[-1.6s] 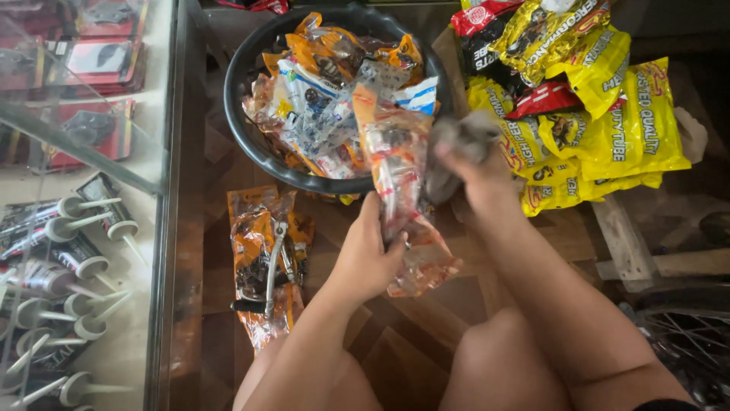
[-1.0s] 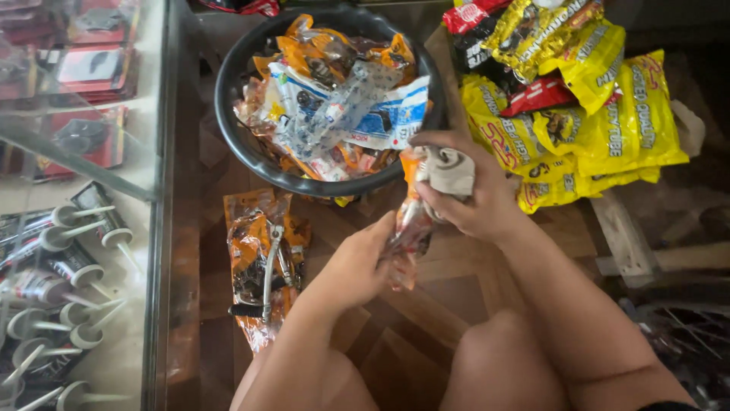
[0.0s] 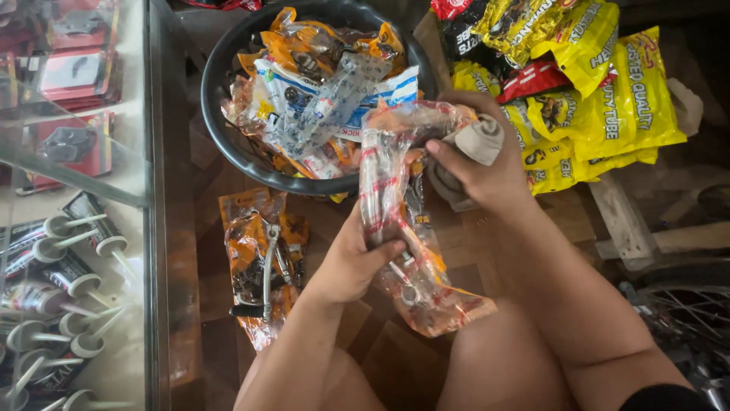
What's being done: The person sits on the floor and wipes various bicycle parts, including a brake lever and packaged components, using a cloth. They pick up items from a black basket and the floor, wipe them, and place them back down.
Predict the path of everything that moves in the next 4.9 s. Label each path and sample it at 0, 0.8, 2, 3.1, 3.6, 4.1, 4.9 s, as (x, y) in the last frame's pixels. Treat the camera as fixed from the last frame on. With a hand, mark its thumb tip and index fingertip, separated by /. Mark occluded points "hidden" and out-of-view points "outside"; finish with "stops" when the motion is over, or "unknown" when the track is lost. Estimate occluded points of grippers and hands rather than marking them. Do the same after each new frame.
clear and orange packaged metal lever: (401, 217) (392, 200) (395, 208) (409, 233) (364, 191) (369, 192) (364, 183)
grey wiping cloth: (470, 154) (444, 187) (450, 183) (544, 128) (434, 192) (451, 199) (414, 178)
left hand: (413, 252)/(401, 203) (394, 248)/(378, 191) (379, 251)/(373, 194) (381, 277)/(399, 215) (367, 241)/(348, 190) (361, 245)/(346, 203) (383, 241)/(360, 193)
right hand: (422, 149)/(449, 106) (417, 204)/(413, 178) (434, 219)/(429, 196) (555, 97)/(543, 79) (405, 211)/(414, 196) (419, 212)/(421, 204) (395, 206)/(407, 139)

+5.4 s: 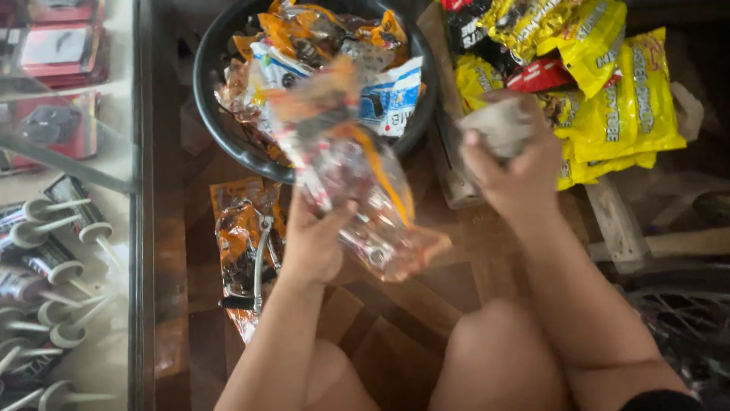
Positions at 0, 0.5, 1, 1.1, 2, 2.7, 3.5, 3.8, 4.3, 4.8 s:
clear and orange packaged metal lever: (348, 177) (298, 153) (307, 172) (325, 174) (320, 169) (380, 205) (379, 208) (374, 217) (383, 229) (365, 210)
grey wiping cloth: (496, 131) (405, 188) (430, 155) (388, 156) (370, 219) (441, 194) (481, 177) (451, 163) (452, 159) (426, 213)
left hand: (350, 205)/(325, 165) (325, 186)/(273, 155) (295, 173)/(258, 153) (305, 178)/(280, 161) (315, 179)/(317, 175) (361, 190)/(373, 197) (375, 201)/(380, 202) (383, 221)/(381, 185) (379, 194)/(385, 183) (345, 174)/(345, 150)
right hand: (456, 141)/(480, 107) (388, 226)/(383, 182) (414, 184)/(421, 128) (383, 224)/(390, 158) (346, 270)/(361, 277) (432, 138)/(443, 100) (506, 100)/(485, 122) (445, 168)/(448, 126) (426, 148)/(431, 127) (401, 235)/(400, 196)

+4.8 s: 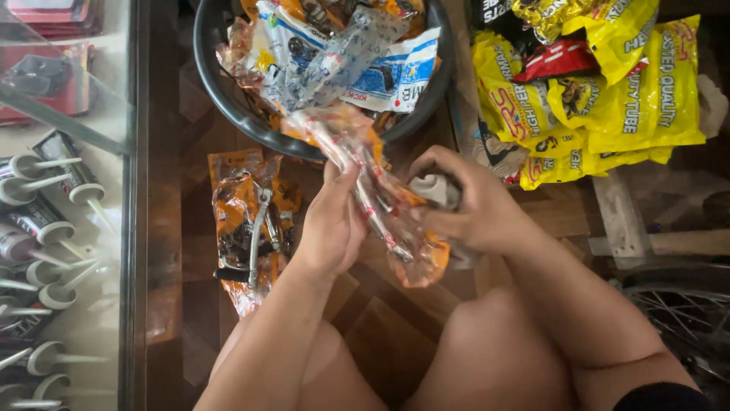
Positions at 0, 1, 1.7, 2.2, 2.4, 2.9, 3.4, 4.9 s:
clear and orange packaged metal lever: (374, 196) (220, 124) (248, 219) (236, 218) (239, 217) (251, 228) (247, 223) (256, 219)
grey wiping cloth: (439, 203) (453, 189) (439, 206) (441, 207) (443, 207) (440, 211) (442, 211) (491, 164)
translucent white printed parts bag: (340, 59) (340, 59) (340, 59) (340, 59) (340, 59) (340, 59) (340, 59) (333, 32)
left hand: (356, 156)/(356, 130) (248, 153)/(224, 138) (251, 217)/(242, 212) (244, 223)/(237, 226) (247, 227)/(231, 235) (265, 245)/(249, 231) (267, 246)/(232, 235) (317, 81)/(320, 87)
right hand: (411, 225)/(412, 183) (426, 192)/(428, 165) (424, 212)/(419, 185) (428, 217)/(420, 193) (427, 215)/(420, 193) (427, 224)/(421, 198) (426, 221)/(418, 198) (529, 134)/(513, 131)

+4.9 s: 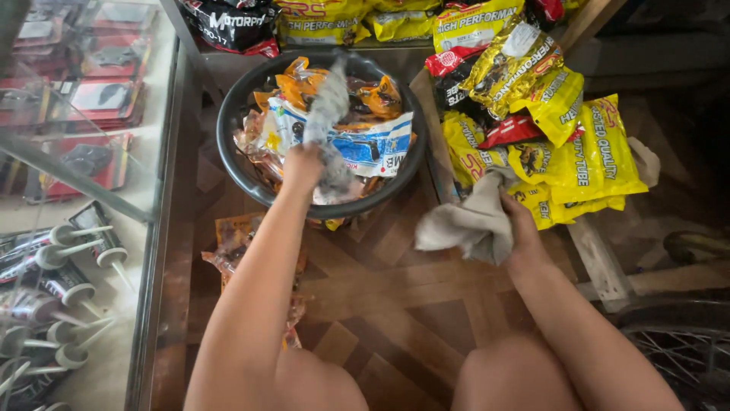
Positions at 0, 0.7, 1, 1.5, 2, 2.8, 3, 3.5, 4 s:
grey wiping cloth: (470, 223) (392, 145) (479, 145) (465, 140) (422, 156) (396, 192) (468, 153) (392, 188) (498, 159)
translucent white printed parts bag: (326, 123) (388, 246) (368, 207) (383, 209) (390, 185) (385, 214) (380, 203) (391, 245) (364, 199)
left hand: (314, 159)/(317, 163) (388, 252)/(389, 254) (350, 244)/(360, 245) (360, 253)/(371, 260) (370, 274)/(360, 221) (404, 284)/(377, 283) (385, 277)/(364, 271) (372, 285)/(377, 259) (372, 263)/(358, 248)
right hand: (499, 196)/(486, 194) (398, 163)/(393, 146) (509, 122)/(497, 112) (427, 154)/(460, 131) (385, 164)/(403, 144) (374, 186)/(388, 169) (450, 149)/(457, 151) (387, 218)/(387, 167) (515, 126)/(510, 128)

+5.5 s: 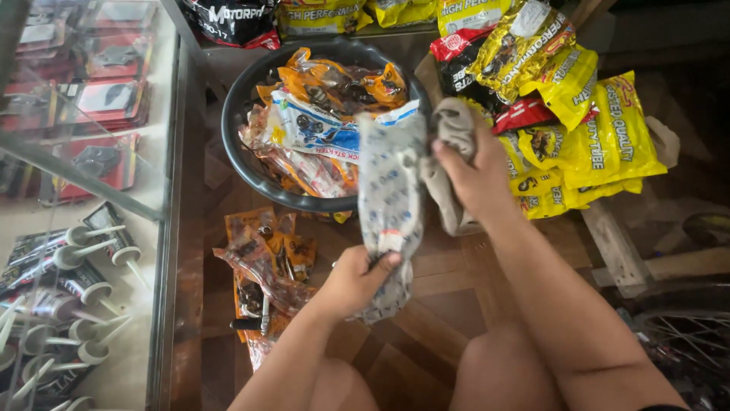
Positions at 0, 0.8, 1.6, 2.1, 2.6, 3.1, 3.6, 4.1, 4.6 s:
grey wiping cloth: (452, 154) (407, 204) (370, 210) (426, 191) (379, 226) (412, 222) (385, 227) (378, 230) (371, 237)
translucent white printed parts bag: (389, 211) (324, 198) (320, 213) (318, 213) (274, 232) (277, 247) (290, 246) (293, 237) (307, 231)
left hand: (400, 257)/(384, 279) (348, 217)/(359, 234) (384, 260)/(395, 266) (346, 228)/(344, 233) (329, 227)/(362, 227) (286, 217)/(290, 183) (338, 192)/(337, 217) (295, 217)/(340, 208) (329, 216)/(341, 213)
right hand: (421, 149)/(446, 110) (382, 210)/(380, 188) (350, 221)/(355, 175) (416, 195)/(408, 168) (363, 236)/(358, 211) (389, 224)/(397, 187) (353, 246)/(357, 235) (370, 257)/(362, 219) (378, 259)/(363, 214)

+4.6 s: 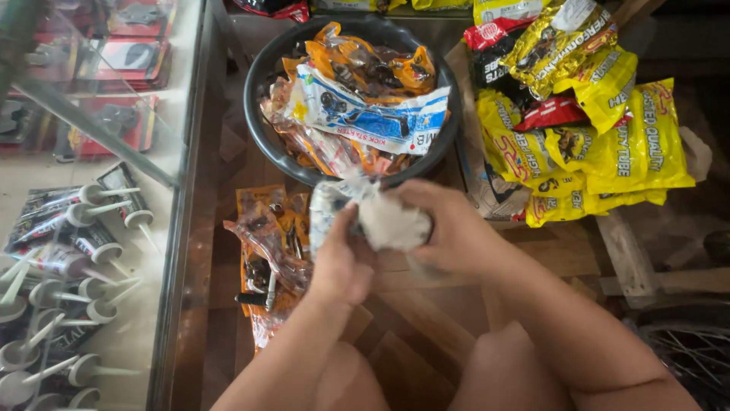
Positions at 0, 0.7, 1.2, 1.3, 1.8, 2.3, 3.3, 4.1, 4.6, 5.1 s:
grey wiping cloth: (394, 223) (396, 198) (402, 200) (403, 198) (414, 150) (397, 152) (389, 155) (422, 149) (420, 214) (428, 356)
translucent white printed parts bag: (336, 208) (267, 227) (277, 241) (269, 247) stops
blue and white kick starter package: (368, 114) (368, 114) (368, 114) (368, 114) (368, 114) (368, 114) (368, 114) (382, 115) (409, 165) (389, 221)
left hand: (352, 198)/(364, 197) (294, 277)/(258, 283) (284, 304)/(274, 293) (276, 303)/(267, 287) (272, 304)/(239, 275) (342, 184)/(292, 159) (349, 190)/(301, 160) (367, 217)/(321, 177) (339, 227)/(372, 205) (384, 222)/(392, 217)
right hand: (399, 244)/(388, 198) (420, 214)/(395, 175) (423, 217)/(400, 177) (426, 212)/(402, 176) (421, 160)/(419, 137) (399, 160)/(402, 139) (397, 164)/(400, 142) (420, 169)/(429, 141) (415, 239)/(419, 202) (462, 354)/(411, 328)

